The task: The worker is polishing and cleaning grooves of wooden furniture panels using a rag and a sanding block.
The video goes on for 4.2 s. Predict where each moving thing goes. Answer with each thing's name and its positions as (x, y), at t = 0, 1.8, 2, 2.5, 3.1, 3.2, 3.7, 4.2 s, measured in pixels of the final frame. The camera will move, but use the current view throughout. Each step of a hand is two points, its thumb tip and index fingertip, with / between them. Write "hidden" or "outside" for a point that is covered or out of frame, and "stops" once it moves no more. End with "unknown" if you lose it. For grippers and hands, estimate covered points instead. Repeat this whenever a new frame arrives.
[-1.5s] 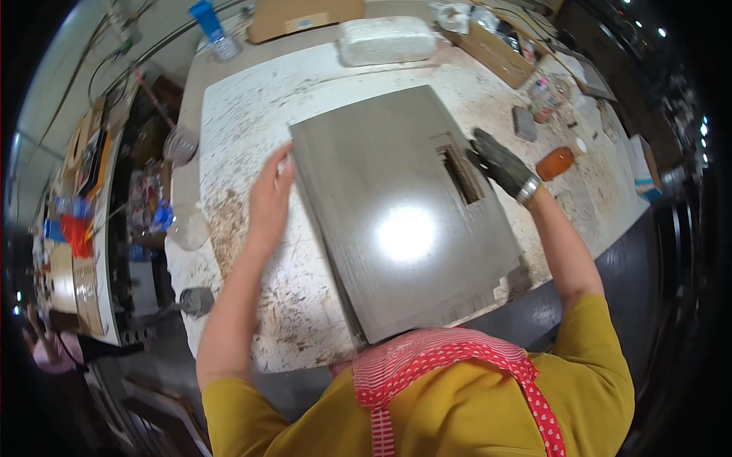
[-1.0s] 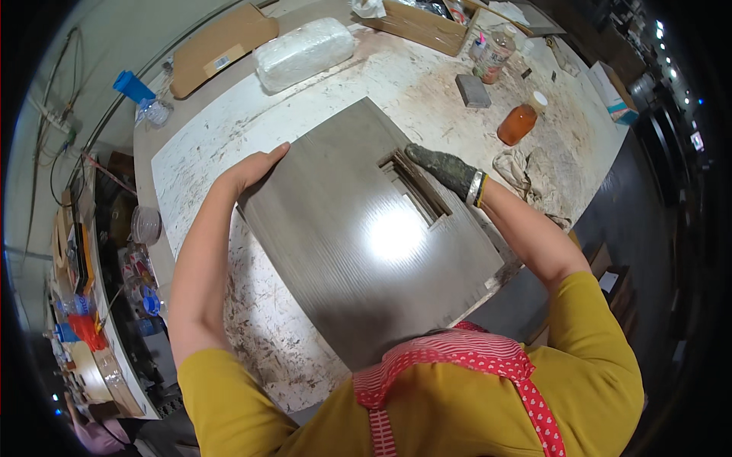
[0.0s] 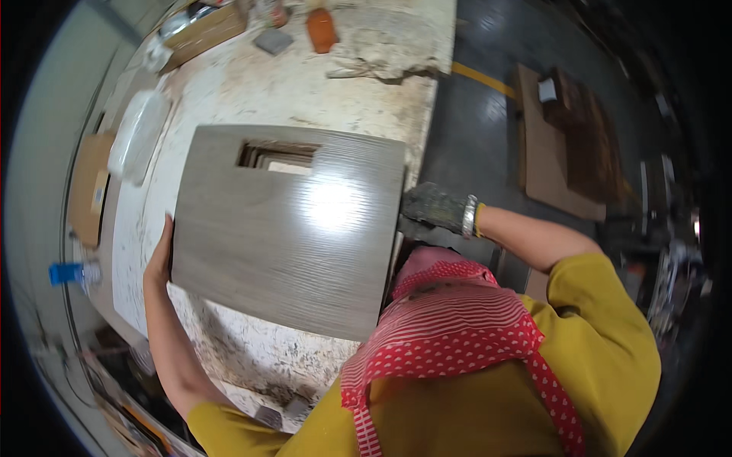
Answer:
stack of gray wooden panels: (288, 226) (283, 219) (281, 222) (303, 232) (312, 217) (311, 219) (301, 224) (295, 229)
left hand: (172, 212)/(191, 218) (182, 290)/(206, 261) (236, 326)/(252, 293) (276, 342)/(269, 321) (311, 347)/(285, 349) (325, 349)/(289, 348) (336, 339)/(299, 344) (339, 336)/(304, 341)
right hand: (415, 226)/(406, 221) (307, 85)/(299, 97) (352, 87)/(338, 112) (373, 117)/(356, 113) (390, 132)/(373, 121) (398, 136)/(377, 124) (398, 143)/(385, 115) (402, 142)/(388, 120)

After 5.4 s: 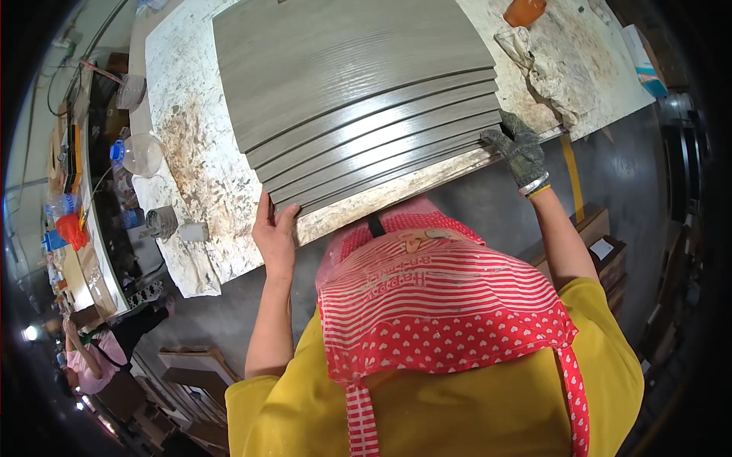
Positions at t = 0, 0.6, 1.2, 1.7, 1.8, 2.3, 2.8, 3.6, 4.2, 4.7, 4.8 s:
stack of gray wooden panels: (360, 89) (362, 86) (354, 74) (331, 60) stops
small gray sanding sponge block: (193, 232) (193, 232) (193, 232) (193, 232) (193, 232) (190, 227) (181, 193) (158, 203) (161, 238) stops
flat metal stirring blade: (143, 230) (143, 230) (143, 230) (143, 230) (143, 230) (154, 232) (155, 222) (148, 223) (160, 236) stops
left hand: (297, 207)/(269, 191) (294, 209)/(265, 195) (300, 202)/(276, 190) (172, 248)/(173, 239) (139, 253)/(138, 248) (151, 231)/(147, 227) (148, 222)/(148, 219) (139, 222)/(142, 222) (162, 253)/(164, 252) stops
right hand: (484, 136)/(497, 115) (481, 140)/(494, 110) (487, 128)/(490, 108) (299, 164)/(293, 129) (219, 231)/(221, 195) (193, 241)/(200, 219) (186, 202)/(181, 177) (164, 206)/(157, 194) (159, 226)/(158, 233) stops

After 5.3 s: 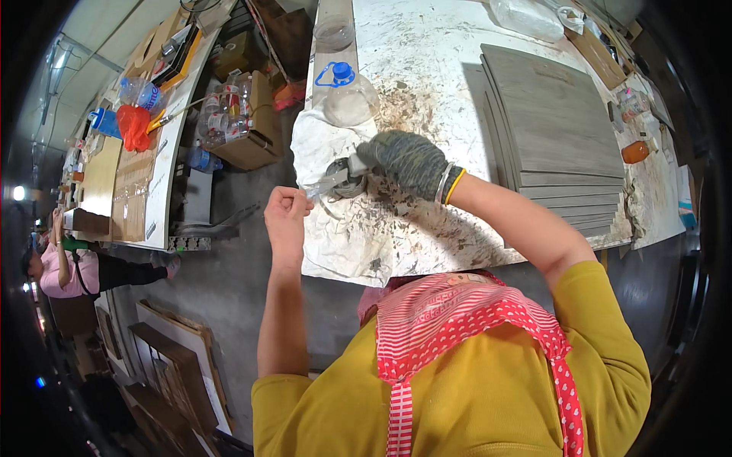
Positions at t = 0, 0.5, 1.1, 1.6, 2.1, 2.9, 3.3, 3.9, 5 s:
small gray sanding sponge block: (359, 163) (361, 154) (367, 159) (590, 245) (606, 242) (560, 253) (612, 233) (503, 252) (531, 236)
left hand: (301, 190)/(301, 196) (292, 172)/(294, 175) (296, 160)/(296, 167) (458, 126)/(463, 111) (526, 108)/(526, 97) (530, 110)/(528, 94) (527, 106)/(524, 95) (529, 105)/(522, 100) (533, 102)/(529, 82)
right hand: (379, 186)/(363, 153) (370, 155)/(360, 145) (373, 171)/(369, 146) (589, 250)/(589, 241) (600, 248)/(608, 241) (550, 261)/(558, 246) (609, 236)/(615, 232) (498, 260)/(503, 245) (525, 243)/(530, 229)

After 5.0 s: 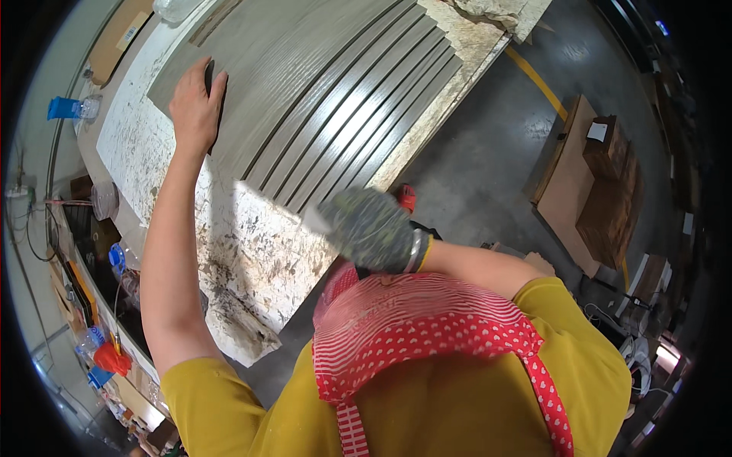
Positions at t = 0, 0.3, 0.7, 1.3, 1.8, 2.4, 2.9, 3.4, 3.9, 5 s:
small gray sanding sponge block: (318, 222) (402, 126) (444, 47) (316, 220) (428, 44) (339, 157) (416, 39) (283, 214) (426, 9) (401, 36)
left hand: (218, 77)/(202, 62) (212, 91)/(195, 75) (214, 88)/(198, 72) (216, 85)/(200, 68) (214, 91)/(199, 75) (217, 87)/(200, 71) (216, 93)/(201, 75) (224, 79)/(208, 63) unknown
right hand: (328, 225)/(323, 202) (401, 144)/(399, 124) (445, 54)/(453, 39) (334, 235)/(312, 206) (429, 55)/(439, 36) (348, 175)/(334, 148) (416, 50)/(426, 30) (296, 239)/(285, 199) (425, 15)/(434, 4) (408, 54)/(412, 25)

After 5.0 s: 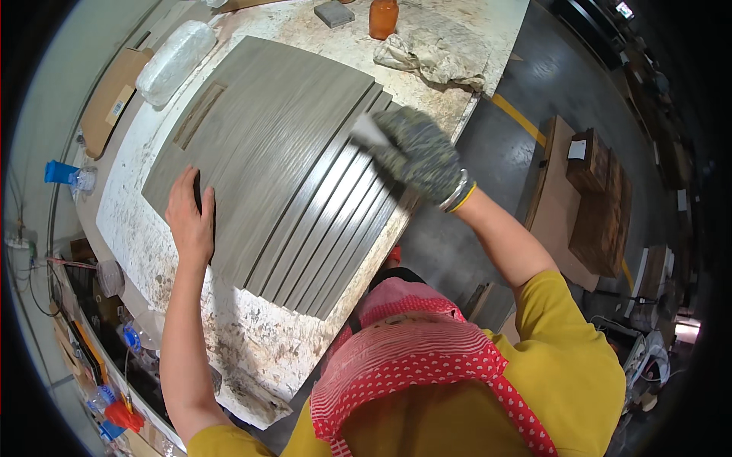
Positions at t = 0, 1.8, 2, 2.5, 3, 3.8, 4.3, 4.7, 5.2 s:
small gray sanding sponge block: (369, 133) (348, 183) (354, 147) (331, 197) (303, 240) (266, 280) (389, 83) (305, 190) (269, 262)
right hand: (378, 151)/(380, 118) (357, 181)/(360, 154) (357, 171)/(363, 143) (344, 210)/(340, 177) (316, 256)/(310, 228) (287, 304)/(269, 283) (384, 96)/(393, 76) (313, 213)/(302, 188) (282, 292)/(261, 264)

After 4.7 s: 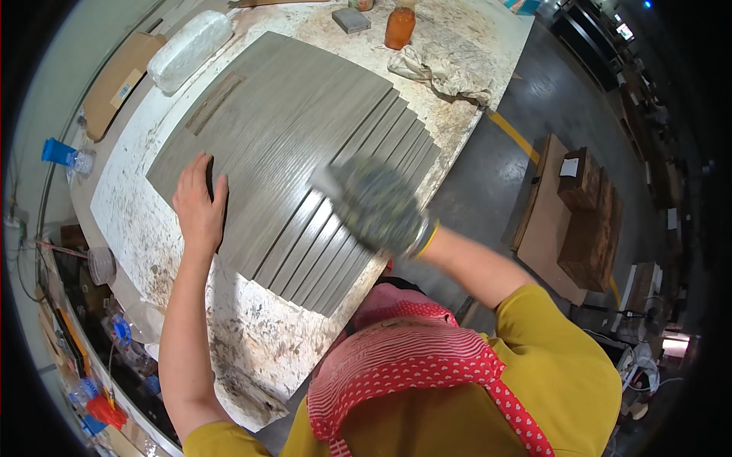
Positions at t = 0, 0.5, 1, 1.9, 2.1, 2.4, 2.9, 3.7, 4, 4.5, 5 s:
small gray sanding sponge block: (326, 182) (286, 251) (401, 251) (356, 273) (344, 288) (339, 293) (372, 250) (380, 240) (394, 221) (399, 216) (405, 195)
left hand: (221, 179)/(206, 157) (224, 169)/(210, 150) (221, 167)/(208, 148) (223, 163)/(209, 144) (223, 162)/(209, 143) (224, 163)/(210, 143) (222, 164)/(208, 146) (217, 168)/(204, 149) (214, 169)/(203, 150) (212, 171)/(200, 151) (209, 174)/(200, 154)
right hand: (333, 205)/(324, 180) (297, 283)/(277, 252) (400, 268)/(406, 243) (366, 291)/(363, 267) (363, 298)/(357, 275) (358, 303)/(356, 277) (377, 272)/(380, 245) (384, 260)/(387, 239) (391, 241)/(396, 225) (406, 225)/(409, 206) (420, 202)/(423, 175)

